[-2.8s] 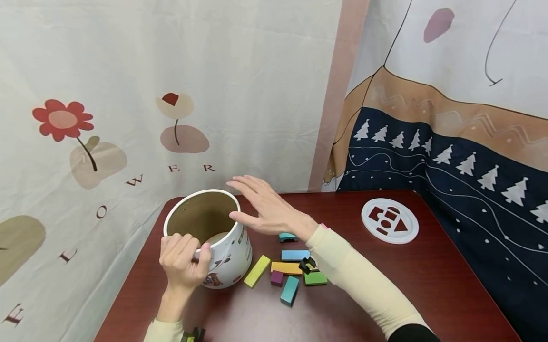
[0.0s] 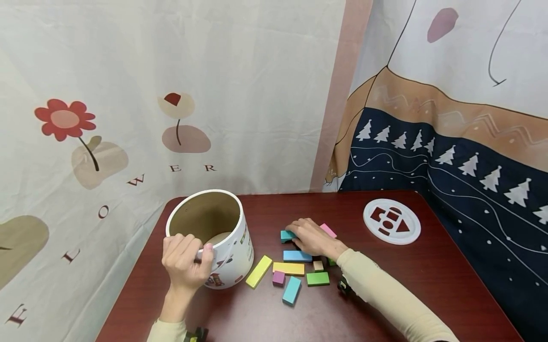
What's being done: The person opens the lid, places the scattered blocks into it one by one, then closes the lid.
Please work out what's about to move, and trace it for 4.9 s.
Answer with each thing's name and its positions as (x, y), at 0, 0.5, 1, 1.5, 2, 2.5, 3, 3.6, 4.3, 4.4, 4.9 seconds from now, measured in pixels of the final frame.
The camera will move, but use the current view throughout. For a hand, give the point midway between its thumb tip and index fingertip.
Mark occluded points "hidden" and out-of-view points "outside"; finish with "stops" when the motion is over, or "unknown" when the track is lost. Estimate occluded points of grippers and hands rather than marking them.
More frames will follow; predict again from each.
teal arch block: (289, 236) (289, 233) (288, 226) (281, 213) (261, 197) (231, 201) (214, 214) hidden hidden hidden hidden
right hand: (281, 237) (281, 235) (280, 227) (274, 215) (253, 199) (223, 203) (210, 214) (207, 218) (202, 222) (202, 223) (212, 221)

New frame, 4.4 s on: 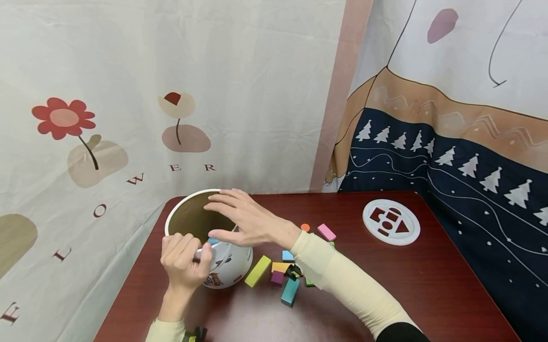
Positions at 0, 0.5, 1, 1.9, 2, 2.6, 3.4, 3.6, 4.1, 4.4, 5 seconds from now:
orange cylinder block: (306, 228) (306, 228) (306, 228) (306, 228) (306, 228) (304, 229) (302, 225) (295, 214) (278, 202) (264, 198) (229, 202)
right hand: (200, 222) (211, 220) (257, 222) (293, 230) (293, 230) (293, 230) (291, 225) (287, 215) (270, 201) (257, 198) (222, 202)

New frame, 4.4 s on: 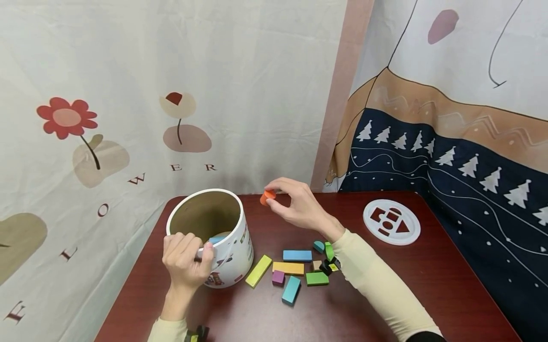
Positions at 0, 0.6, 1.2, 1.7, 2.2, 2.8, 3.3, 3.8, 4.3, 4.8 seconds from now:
orange cylinder block: (267, 198) (234, 201) (219, 213) (220, 219) hidden hidden hidden hidden hidden hidden
right hand: (259, 198) (224, 201) (209, 214) (208, 219) (206, 220) (205, 221) (226, 215) (259, 216) (291, 224) (313, 227)

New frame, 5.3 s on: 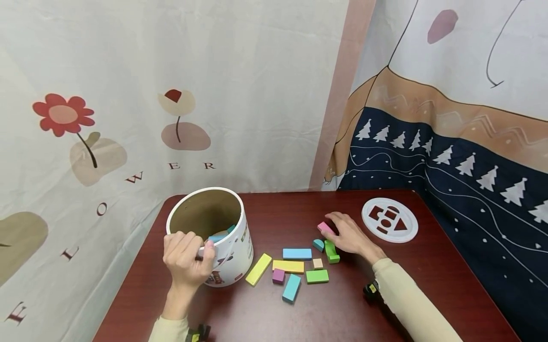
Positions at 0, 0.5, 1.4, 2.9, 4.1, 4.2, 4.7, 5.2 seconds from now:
pink rectangular block: (326, 229) (326, 229) (323, 224) (228, 203) hidden hidden hidden hidden
right hand: (317, 225) (316, 228) (315, 226) (218, 204) (200, 214) (198, 213) (196, 215) (210, 212)

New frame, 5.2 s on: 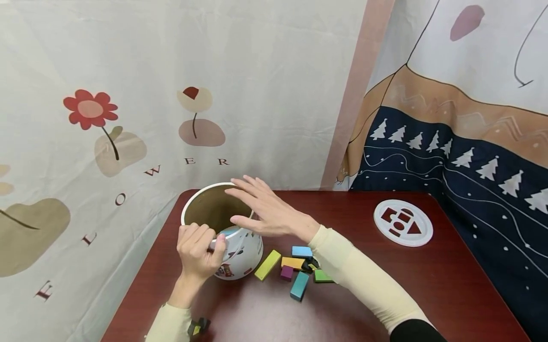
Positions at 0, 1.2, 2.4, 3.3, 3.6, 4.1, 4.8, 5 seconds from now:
teal half-round block: (329, 243) (329, 243) (329, 243) (329, 243) (329, 243) (330, 243) (321, 226) (313, 216)
left hand: (206, 241) (200, 226) (201, 190) stops
right hand: (222, 207) (312, 225) (328, 233) (321, 242) (320, 244) (320, 245) (312, 229) (304, 218)

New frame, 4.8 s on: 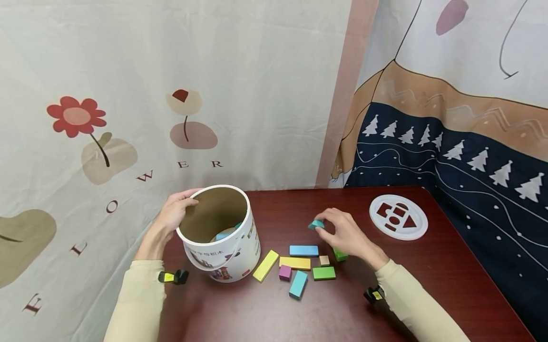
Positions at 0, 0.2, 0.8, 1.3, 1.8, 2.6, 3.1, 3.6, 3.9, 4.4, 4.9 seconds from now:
teal half-round block: (317, 224) (308, 215) (265, 199) (233, 197) (226, 221) hidden hidden hidden hidden hidden hidden
right hand: (308, 228) (299, 218) (256, 202) (224, 199) (211, 205) (206, 208) (220, 206) (265, 203) (286, 206) (316, 214) (328, 235)

